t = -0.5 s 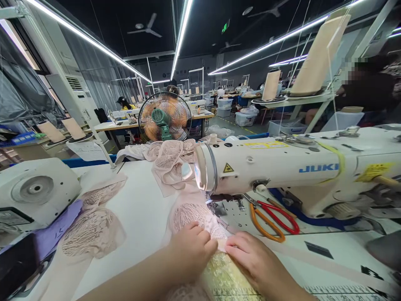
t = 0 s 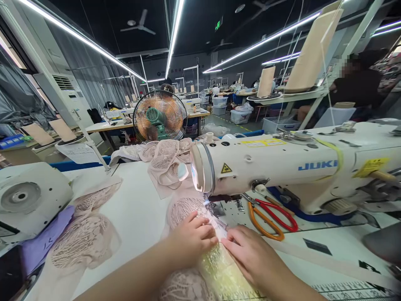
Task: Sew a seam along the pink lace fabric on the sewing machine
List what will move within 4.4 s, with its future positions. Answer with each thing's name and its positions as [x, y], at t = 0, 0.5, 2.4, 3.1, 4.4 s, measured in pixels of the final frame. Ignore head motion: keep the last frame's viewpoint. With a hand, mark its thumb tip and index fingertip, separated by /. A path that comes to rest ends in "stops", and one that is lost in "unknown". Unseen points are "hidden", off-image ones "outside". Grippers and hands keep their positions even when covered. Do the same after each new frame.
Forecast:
pink lace bra piece: [188, 251] [184, 237] [187, 231] [194, 232] [192, 226]
left hand: [210, 244]/[217, 241] [205, 227]/[210, 225] [188, 205]/[190, 209] [192, 237]/[199, 215] [212, 234]/[211, 217]
right hand: [230, 246]/[227, 252] [228, 233]/[222, 234] unknown

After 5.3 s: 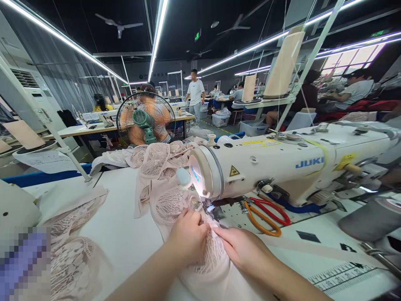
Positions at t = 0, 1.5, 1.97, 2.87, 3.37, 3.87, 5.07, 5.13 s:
pink lace bra piece: [191, 230] [189, 225] [187, 217] [185, 213] [184, 204] [183, 202] [182, 200] [183, 198]
left hand: [202, 233]/[205, 233] [213, 270]/[197, 221] [193, 253]/[188, 210] [202, 237]/[206, 234] [192, 228]/[203, 222] [189, 223]/[201, 215] [208, 251]/[209, 231] [207, 249]/[207, 229]
right hand: [224, 237]/[216, 241] [226, 239]/[215, 237] [223, 237]/[213, 228] [225, 251]/[209, 222] [233, 252]/[210, 221] [240, 253]/[212, 224] unknown

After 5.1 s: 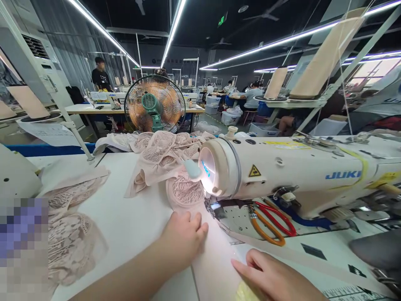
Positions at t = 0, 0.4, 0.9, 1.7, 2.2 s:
pink lace bra piece: [184, 191] [182, 186] [181, 181] [178, 179] [177, 178]
left hand: [203, 244]/[205, 225] [196, 229]/[200, 213] [208, 237]/[220, 227] [213, 257]/[209, 241] [211, 242]/[208, 218]
right hand: [252, 283]/[231, 269] [247, 270]/[223, 251] [234, 254]/[222, 249] [232, 250]/[212, 227] [233, 251]/[213, 221]

